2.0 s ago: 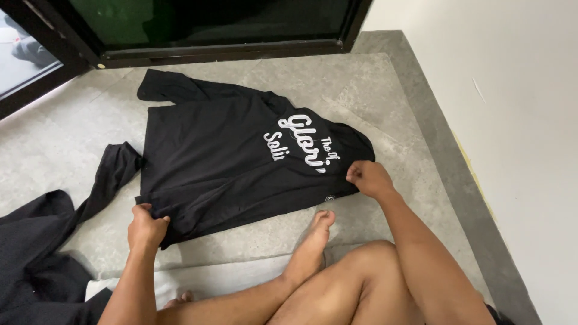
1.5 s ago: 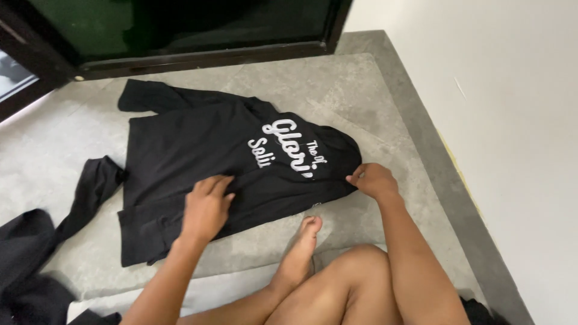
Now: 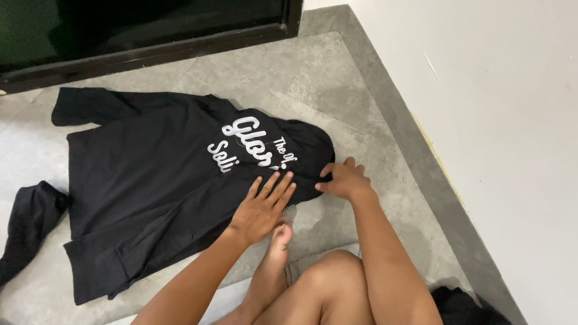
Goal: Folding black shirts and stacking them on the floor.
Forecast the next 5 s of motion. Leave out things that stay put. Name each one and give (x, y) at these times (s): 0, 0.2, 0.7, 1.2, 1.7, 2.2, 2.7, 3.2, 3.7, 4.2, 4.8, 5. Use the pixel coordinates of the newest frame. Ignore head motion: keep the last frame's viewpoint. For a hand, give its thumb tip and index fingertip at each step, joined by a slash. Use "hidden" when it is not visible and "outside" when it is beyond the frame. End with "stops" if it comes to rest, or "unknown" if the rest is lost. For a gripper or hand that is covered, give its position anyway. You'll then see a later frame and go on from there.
black long-sleeved shirt with white lettering: (197, 185) (194, 186) (197, 185) (193, 181) (197, 179) (190, 181) (190, 187) (193, 202) (188, 217) (198, 212) (206, 204) (210, 202)
left hand: (282, 221)/(292, 185) (285, 222)/(293, 186) (280, 230)/(284, 191) (116, 252)/(107, 232) (112, 253)/(96, 247) (108, 248)/(86, 232) (115, 257)/(89, 239) (116, 271)/(94, 252) (128, 248)/(111, 226) (132, 179)/(117, 158) (115, 170)/(105, 155) (119, 169)/(98, 157)
right hand: (319, 186)/(324, 177) (317, 191)/(321, 183) (318, 189)/(324, 184) (314, 190)/(320, 182) (311, 195)/(319, 186) (264, 195)/(264, 162) (254, 200)/(262, 176) (269, 200)/(280, 178) (301, 166)/(295, 152) (286, 158)/(280, 145) (325, 150)/(316, 140) (328, 158)/(315, 143)

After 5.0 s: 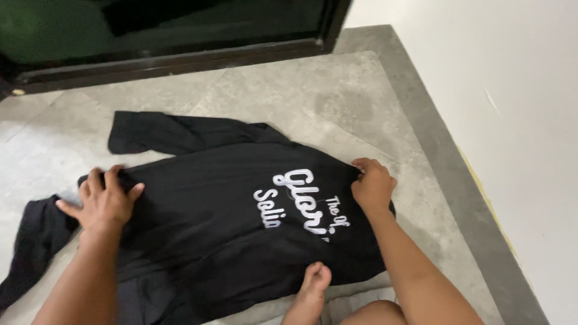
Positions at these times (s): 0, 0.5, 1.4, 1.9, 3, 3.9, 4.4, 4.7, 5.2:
black long-sleeved shirt with white lettering: (237, 226) (233, 216) (240, 214) (235, 215) (233, 218) (231, 213) (225, 208) (219, 213) (215, 258)
left hand: (140, 184)/(118, 169) (131, 178)/(110, 165) (135, 177)/(103, 167) (135, 178)/(100, 166) (99, 176)/(93, 165) (77, 153)/(77, 157) (71, 157)/(72, 154) (51, 169)/(54, 163) (57, 272)/(50, 264)
right hand: (367, 185)/(354, 167) (283, 123)/(279, 117) (321, 107)/(316, 104) (321, 114)/(334, 102) (309, 122)/(312, 107) (305, 100)/(312, 83) (306, 91)/(306, 85) (314, 105)/(324, 104) (340, 211)/(326, 192)

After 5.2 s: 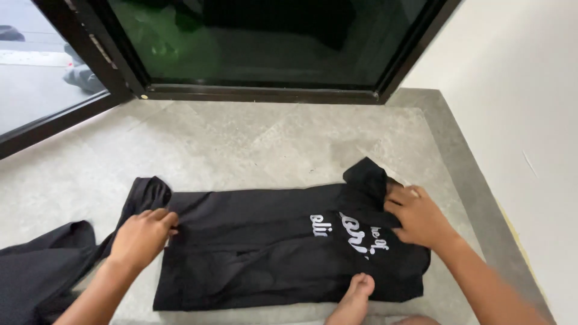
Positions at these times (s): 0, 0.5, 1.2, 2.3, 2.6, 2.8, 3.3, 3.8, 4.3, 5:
black long-sleeved shirt with white lettering: (289, 246) (294, 246) (292, 247) (291, 255) stops
left hand: (172, 231)/(169, 224) (185, 240)/(173, 218) (166, 247)/(164, 260) (154, 261)/(143, 246) (158, 275)/(149, 254) (168, 266)/(150, 248) (162, 260)/(148, 235) (207, 247)/(200, 216) (213, 250)/(194, 219) (211, 249)/(193, 223)
right hand: (397, 229)/(387, 210) (383, 256)/(385, 228) (375, 234)/(366, 220) (363, 248)/(358, 243) (339, 247)/(353, 249) (337, 258)/(345, 227) (349, 257)/(349, 249) (324, 228)/(330, 199) (328, 232)/(335, 206) (358, 209)/(380, 198)

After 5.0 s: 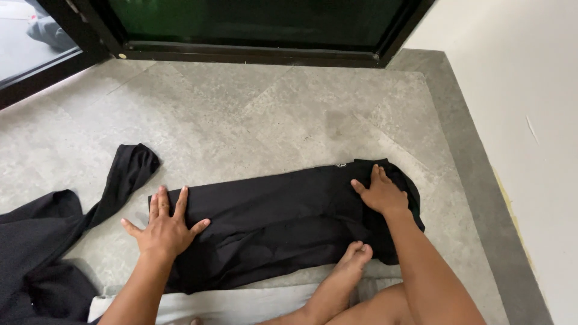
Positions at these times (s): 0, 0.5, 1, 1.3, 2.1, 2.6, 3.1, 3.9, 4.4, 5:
left hand: (203, 217)/(183, 190) (206, 219)/(184, 189) (207, 221)/(184, 190) (207, 222)/(183, 189) (207, 221)/(185, 187) (211, 224)/(185, 189) (197, 215)/(182, 191) (210, 213)/(195, 185) (220, 213)/(214, 186) (164, 194)/(150, 184)
right hand: (354, 179)/(377, 168) (377, 173)/(390, 158) (383, 181)/(380, 177) (380, 183)/(397, 158) (384, 191)/(395, 175) (347, 194)/(361, 166) (362, 180)/(379, 170) (311, 202)/(320, 175) (304, 202)/(311, 178) (302, 200)/(312, 175)

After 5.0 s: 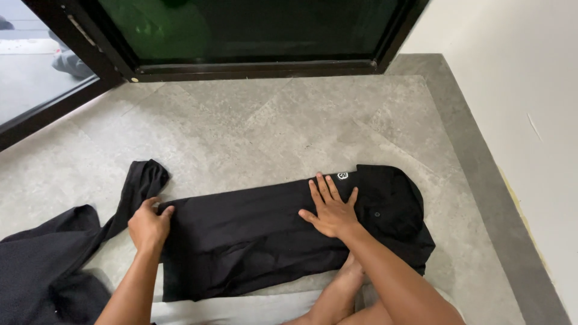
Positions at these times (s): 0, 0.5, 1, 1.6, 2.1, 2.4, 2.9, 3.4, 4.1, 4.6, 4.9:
black long-sleeved shirt with white lettering: (294, 232) (293, 231) (291, 232) (288, 232) (282, 229) (281, 229) (284, 232) (285, 241) (292, 246) (283, 232) (281, 235)
left hand: (171, 210)/(158, 200) (165, 198)/(155, 197) (244, 226)/(242, 197) (230, 223)/(222, 195) (227, 225)/(214, 194) (228, 224)/(214, 194) (233, 224)/(217, 192) (307, 254)/(316, 227) (320, 213)/(307, 200) (212, 228)/(193, 227) (192, 229)/(167, 240)
right hand: (301, 209)/(311, 184) (308, 199)/(313, 174) (306, 201)/(312, 178) (321, 198)/(334, 175) (344, 191)/(365, 170) (346, 185)/(364, 168) (369, 185)/(379, 170) (408, 228)/(423, 216) (385, 189)/(385, 165) (337, 204)/(335, 182) (317, 215)/(314, 182)

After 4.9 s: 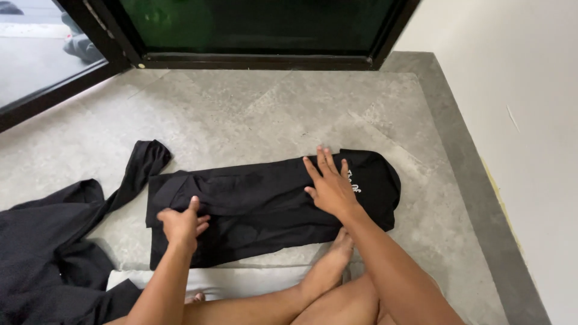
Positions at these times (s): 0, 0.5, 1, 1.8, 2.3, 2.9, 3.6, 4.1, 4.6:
black long-sleeved shirt with white lettering: (274, 208) (268, 207) (268, 204) (265, 207) (268, 205) (265, 204) (279, 203) (287, 195) (293, 194)
left hand: (191, 200)/(168, 211) (175, 199)/(153, 206) (169, 205)/(141, 200) (171, 210)/(148, 188) (228, 197)/(210, 176) (229, 196)/(211, 176) (209, 189)/(204, 173) (196, 204)/(164, 203) (215, 213)/(181, 205)
right hand: (307, 188)/(305, 158) (304, 185)/(313, 165) (324, 173)/(339, 157) (273, 216)/(269, 197) (285, 191)/(302, 168) (317, 170)/(336, 157) (339, 170)/(360, 152) (302, 189)/(297, 167) (272, 213)/(272, 179)

